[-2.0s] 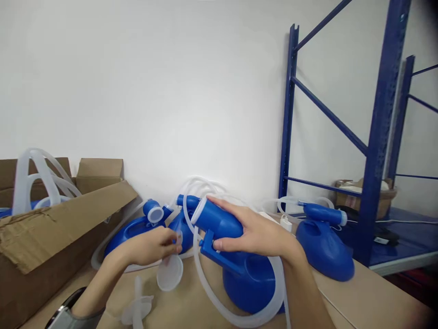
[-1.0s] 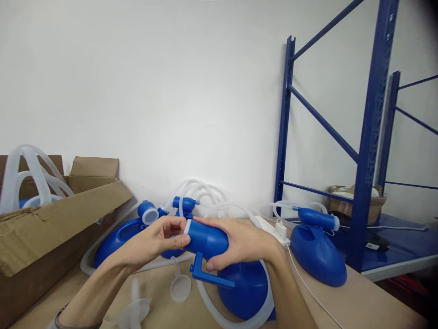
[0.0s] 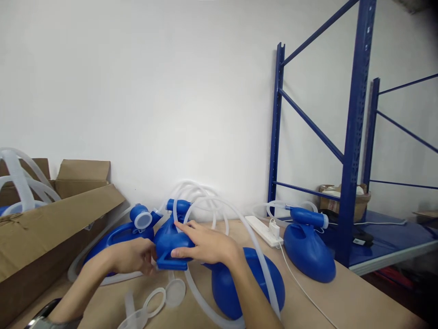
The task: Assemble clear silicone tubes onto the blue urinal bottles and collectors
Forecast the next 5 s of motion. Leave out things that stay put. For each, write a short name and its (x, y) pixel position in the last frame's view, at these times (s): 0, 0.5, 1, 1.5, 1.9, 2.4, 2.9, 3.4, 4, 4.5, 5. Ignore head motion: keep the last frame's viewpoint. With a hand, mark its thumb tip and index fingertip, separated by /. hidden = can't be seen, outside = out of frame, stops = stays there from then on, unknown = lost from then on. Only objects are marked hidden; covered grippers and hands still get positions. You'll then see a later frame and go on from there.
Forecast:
blue collector cup with handle: (172, 250) (175, 288) stops
clear silicone tube with end cap: (209, 311) (241, 303) stops
blue urinal bottle: (248, 285) (239, 287) (243, 284) (240, 280) (237, 281) (235, 280) (233, 281) stops
white silicone ring: hidden (206, 247) (207, 251) (202, 252) stops
right hand: (171, 254)/(176, 219) (205, 250)/(208, 229) (207, 277)/(203, 252) (198, 283)/(195, 257) (201, 275)/(191, 253) (202, 262)/(189, 251) (203, 262)/(194, 255) (202, 262)/(192, 250) (203, 262)/(193, 253) (203, 256)/(201, 257) (205, 246)/(195, 253)

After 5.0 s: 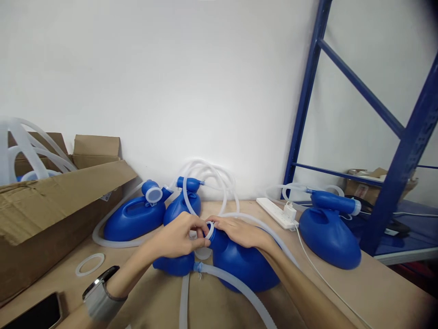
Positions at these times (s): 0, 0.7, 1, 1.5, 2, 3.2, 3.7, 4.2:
blue collector cup with handle: (174, 264) (174, 264) (166, 252) (179, 211) (192, 209) (184, 195) (176, 184) (169, 229)
clear silicone tube with end cap: (246, 291) (246, 291) (246, 291) (138, 264) (222, 250) hidden hidden hidden
blue urinal bottle: (245, 262) (241, 259) (238, 253) stops
white silicone ring: (209, 230) (161, 212) (143, 232) hidden hidden (160, 182) (150, 179) (146, 241)
left hand: (211, 243)/(205, 245) (161, 219)/(156, 218) (154, 226)/(156, 215) (163, 187)/(170, 200) (173, 184)/(188, 188) (172, 179)/(173, 185) (163, 173)/(165, 175) (160, 234)/(171, 210)
right hand: (215, 223)/(204, 229) (193, 229)/(189, 222) (176, 278)/(169, 226) (193, 228)/(185, 190) (194, 229)/(202, 192) unknown

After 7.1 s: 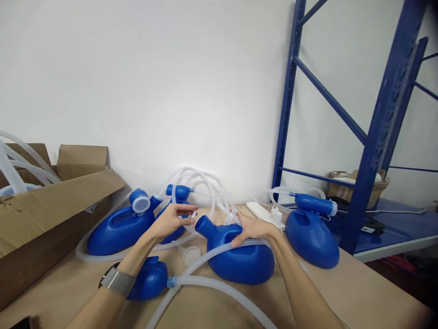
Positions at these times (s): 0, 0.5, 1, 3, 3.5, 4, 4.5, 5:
clear silicone tube with end cap: (229, 247) (229, 251) (228, 251) (224, 263) (224, 264) (223, 264) (223, 265) (212, 262)
blue urinal bottle: (240, 255) (238, 260) (241, 259) (233, 258) (231, 259) (229, 259) (228, 259) (222, 250)
white silicone ring: (194, 218) (205, 224) (201, 229) (187, 229) stops
clear round lid with strap: (192, 256) (192, 256) (192, 256) (179, 216) (197, 240) (199, 237) (185, 217) (185, 215)
left hand: (200, 221)/(201, 210) (210, 218)/(214, 216) (207, 212)/(211, 211) (184, 216)/(189, 205) (199, 215)/(203, 224) (200, 210)/(206, 216) (190, 201)/(192, 209) (189, 204)/(192, 207)
right hand: (232, 247)/(224, 209) (229, 245)/(221, 213) (228, 247)/(216, 217) (227, 241)/(222, 217) unknown

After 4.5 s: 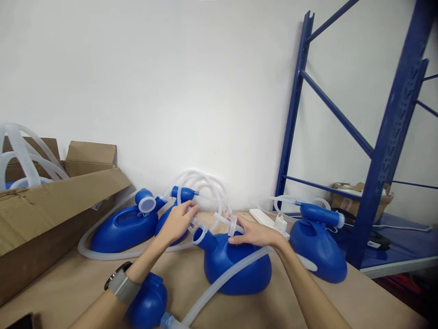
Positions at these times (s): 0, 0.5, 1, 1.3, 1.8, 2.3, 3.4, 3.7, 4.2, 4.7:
clear silicone tube with end cap: (231, 271) (223, 267) (225, 270) (228, 270) (208, 281) (171, 269) (212, 272) (197, 270) (194, 278) (199, 278)
blue urinal bottle: (237, 265) (234, 255) stops
clear round lid with strap: (193, 219) (193, 217) (203, 263) (186, 207) (191, 211) (170, 199) (185, 243) (184, 251) (205, 213) (207, 212)
left hand: (200, 203)/(200, 212) (199, 206)/(201, 209) (218, 223)/(217, 219) (205, 194)/(196, 203) (212, 200)/(196, 196) (187, 193)/(175, 185) (202, 219)/(201, 215) (210, 215)/(205, 216) (207, 217)/(214, 192) (211, 217)/(214, 191)
right hand: (228, 241)/(225, 223) (219, 251)/(214, 208) (221, 224)/(229, 188) (208, 237)/(221, 193) (199, 259)/(215, 193) (217, 229)/(213, 196) (211, 235)/(207, 210) (207, 217)/(206, 206) (212, 215)/(210, 204) (213, 211)/(211, 201)

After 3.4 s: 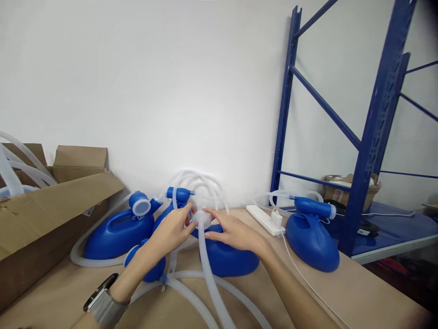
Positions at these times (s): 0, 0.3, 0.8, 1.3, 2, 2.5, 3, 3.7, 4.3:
clear silicone tube with end cap: (207, 272) (192, 271) (186, 280) (191, 279) (140, 284) (150, 292) (162, 295) (161, 293) (163, 297)
blue urinal bottle: (231, 255) (231, 255) (231, 255) (231, 255) (229, 248) (230, 252) (230, 255) (233, 262) (233, 266)
clear round lid with strap: (179, 245) (178, 253) (198, 213) (200, 212) (169, 206) (159, 250) (163, 256) (165, 259) (164, 266)
left hand: (196, 220)/(196, 216) (203, 215)/(199, 216) (200, 218)/(207, 192) (204, 217)/(207, 191) (183, 212)/(180, 192) (194, 239)/(197, 220) (202, 240)/(200, 219) (196, 245)/(204, 242) (194, 268)/(201, 259)
right hand: (205, 235)/(201, 210) (201, 217)/(200, 206) (205, 215)/(203, 204) (206, 211)/(204, 202) (223, 235)/(218, 214) unknown

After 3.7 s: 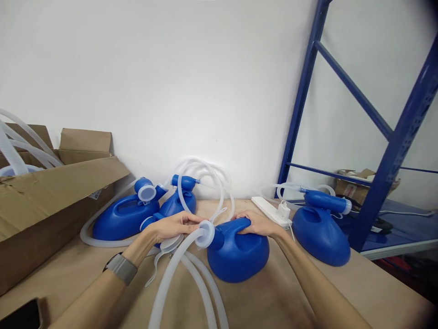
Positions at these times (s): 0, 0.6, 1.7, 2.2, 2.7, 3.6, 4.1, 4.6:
clear silicone tube with end cap: (166, 279) (169, 283) (192, 284) (174, 274) (150, 286) stops
blue urinal bottle: (237, 250) (238, 254) (241, 264) (238, 261) (234, 266) (233, 269) stops
clear round lid with strap: (170, 244) (170, 251) (185, 270) (165, 244) (170, 247) (172, 250) stops
left hand: (202, 233)/(210, 229) (199, 255)/(207, 246) (221, 294)/(229, 260) (197, 246)/(208, 220) (212, 238)/(217, 241) (216, 237)/(216, 241) (211, 239)/(211, 244) (208, 240)/(212, 246)
right hand: (236, 234)/(235, 230) (237, 237)/(234, 229) (240, 244)/(232, 232) (238, 246)/(234, 233) (228, 251)/(219, 220) (211, 247)/(210, 235) (213, 251)/(207, 236) (213, 252)/(210, 246)

